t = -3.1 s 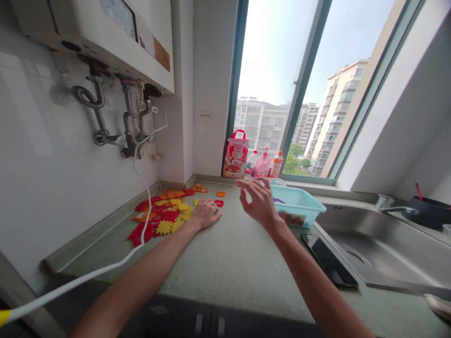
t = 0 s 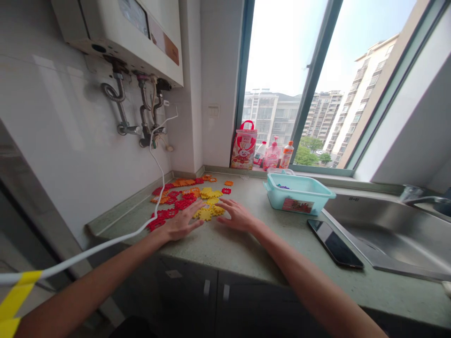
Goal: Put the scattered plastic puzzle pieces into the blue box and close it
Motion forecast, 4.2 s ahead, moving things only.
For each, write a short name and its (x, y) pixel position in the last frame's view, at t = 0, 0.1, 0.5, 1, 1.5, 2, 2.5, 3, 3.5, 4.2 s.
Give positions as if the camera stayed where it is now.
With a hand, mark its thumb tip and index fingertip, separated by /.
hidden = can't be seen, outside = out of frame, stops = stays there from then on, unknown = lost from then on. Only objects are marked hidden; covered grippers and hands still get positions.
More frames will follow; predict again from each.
yellow puzzle pieces: (214, 210) (212, 209) (228, 207) (235, 205) (240, 207) (237, 207) (241, 211) (256, 182) (292, 180) (283, 186)
left hand: (204, 222)/(206, 204) (201, 212)/(204, 200) (219, 204)/(218, 193) (225, 198)/(223, 192) (226, 196)/(227, 190) (227, 198)/(226, 193) (229, 201)/(228, 199) (230, 204)/(230, 201) (230, 205)/(230, 201) (228, 199)/(230, 199)
right hand: (217, 219)/(214, 205) (211, 224)/(208, 208) (225, 210)/(223, 205) (238, 209)/(236, 205) (244, 212)/(241, 205) (239, 214)/(238, 208) (240, 218)/(242, 211) (252, 187)/(259, 181) (289, 179)/(300, 178) (244, 207)/(244, 203)

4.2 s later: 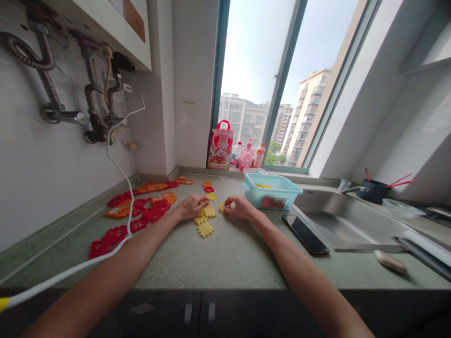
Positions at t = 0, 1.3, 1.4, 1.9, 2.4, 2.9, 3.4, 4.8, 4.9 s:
yellow puzzle pieces: (222, 207) (222, 202) (221, 201) (217, 207) (208, 207) (212, 206) (283, 175) hidden hidden
left hand: (208, 204)/(209, 203) (200, 208)/(212, 208) (202, 208)/(214, 204) (199, 204)/(205, 193) (199, 189)/(204, 186) (199, 186)/(205, 187) (201, 187)/(205, 188) (202, 201)/(201, 206) (197, 200)/(197, 204)
right hand: (225, 210)/(224, 207) (222, 208)/(219, 201) (221, 206)/(218, 199) (218, 212)/(216, 206) (208, 212)/(207, 206) (213, 212)/(211, 204) (279, 179)/(286, 175) (211, 211)/(212, 206) (206, 219)/(207, 213)

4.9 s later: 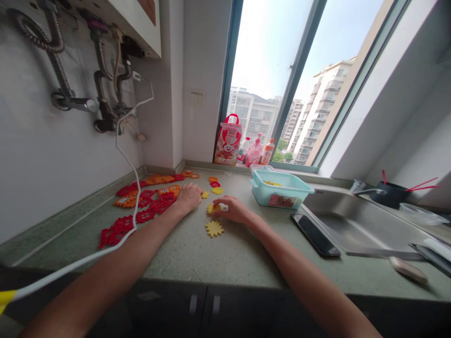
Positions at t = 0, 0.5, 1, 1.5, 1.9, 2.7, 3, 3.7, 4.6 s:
yellow puzzle pieces: (212, 208) (232, 190) (224, 203) (257, 174) (273, 183) hidden hidden hidden hidden
yellow puzzle piece: (217, 191) (217, 191) (217, 191) (217, 191) (217, 191) (219, 193) (221, 206) (208, 228) (269, 181)
yellow toothed puzzle piece: (214, 228) (214, 228) (214, 228) (214, 228) (214, 228) (214, 228) (214, 228) (213, 234) (270, 182)
red puzzle pieces: (118, 231) (118, 231) (118, 231) (118, 231) (118, 231) (118, 231) (118, 231) (118, 231) (147, 200)
left hand: (203, 195)/(203, 199) (216, 204)/(219, 204) (207, 195)/(212, 192) (209, 196)/(211, 193) (211, 198)/(211, 193) (206, 193)/(210, 190) (203, 191)/(206, 190) (203, 190)/(204, 193) (178, 211)/(178, 193)
right hand: (212, 214)/(213, 208) (229, 194)/(230, 190) (223, 208)/(222, 203) (256, 179)/(257, 172) (298, 182)/(303, 180) (217, 194)/(216, 194) (221, 210)/(215, 207) (212, 242)/(211, 233) (285, 180)/(287, 176)

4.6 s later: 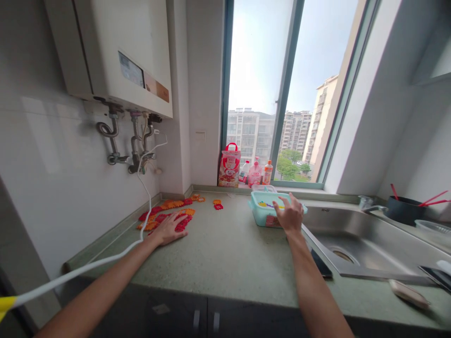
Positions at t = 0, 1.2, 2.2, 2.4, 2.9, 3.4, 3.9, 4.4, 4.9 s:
red puzzle pieces: (163, 223) (224, 228) (226, 232) (225, 235) (228, 228) (215, 239) (225, 232) (231, 218) (232, 214)
left hand: (187, 233)/(187, 216) (222, 232)/(223, 218) (214, 225)/(219, 226) (208, 221)/(211, 222) (205, 227)/(214, 226) (210, 226)/(215, 225) (210, 216)/(217, 217) (201, 214)/(202, 204) (201, 216)/(204, 205)
right hand: (277, 202)/(279, 198) (227, 232)/(226, 222) (228, 235)/(229, 231) (225, 238)/(227, 234) (227, 233)/(226, 227) (211, 245)/(215, 240) (221, 237)/(224, 232) (232, 224)/(234, 223) (233, 221)/(235, 221)

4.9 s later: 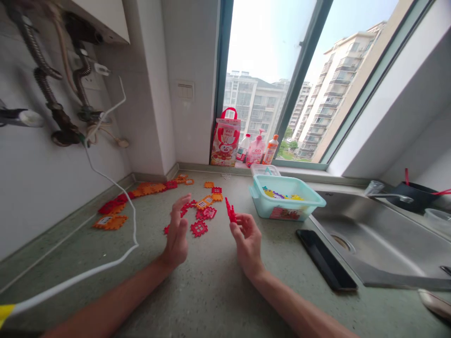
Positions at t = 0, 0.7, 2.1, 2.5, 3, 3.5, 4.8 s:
red puzzle pieces: (230, 211) (304, 180) (286, 196) stops
stack of red puzzle pieces: (113, 205) (113, 205) (119, 201) (125, 199) (132, 192) (210, 240) (209, 235)
left hand: (183, 221)/(188, 201) (195, 217)/(205, 213) (139, 202)/(132, 199) (133, 204)/(130, 196) (142, 192)/(139, 187) (205, 247)/(222, 243) (194, 221)/(197, 212)
right hand: (232, 223)/(233, 221) (295, 187)/(302, 186) (210, 223)/(210, 222) (210, 224)/(210, 223) (209, 224)/(210, 221) (225, 207)/(229, 199) (217, 246)/(216, 237)

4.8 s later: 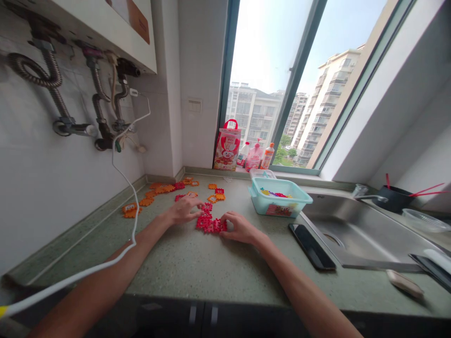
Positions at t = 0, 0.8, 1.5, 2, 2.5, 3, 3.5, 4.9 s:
stack of red puzzle pieces: (215, 225) (216, 228) (296, 187) (285, 194) (285, 194) (285, 194) (285, 194) hidden
red puzzle pieces: (204, 218) (206, 222) (204, 214) (206, 215) (212, 216) (223, 219) (225, 219) (285, 193)
red puzzle pieces: hidden hidden (184, 200) (184, 200) (184, 200) (184, 200) (186, 203) (188, 211)
left hand: (202, 214)/(204, 208) (204, 221)/(206, 219) (202, 215)/(203, 214) (205, 217)/(204, 213) (203, 219)/(212, 212) (208, 229)/(219, 221) (203, 213)/(204, 203) (187, 207)/(186, 206)
right hand: (222, 235)/(221, 227) (215, 239)/(213, 229) (293, 190)/(298, 187) (235, 210)/(231, 201) (216, 226)/(216, 221) (220, 225)/(222, 221) (223, 222)/(229, 219) (232, 216)/(232, 215)

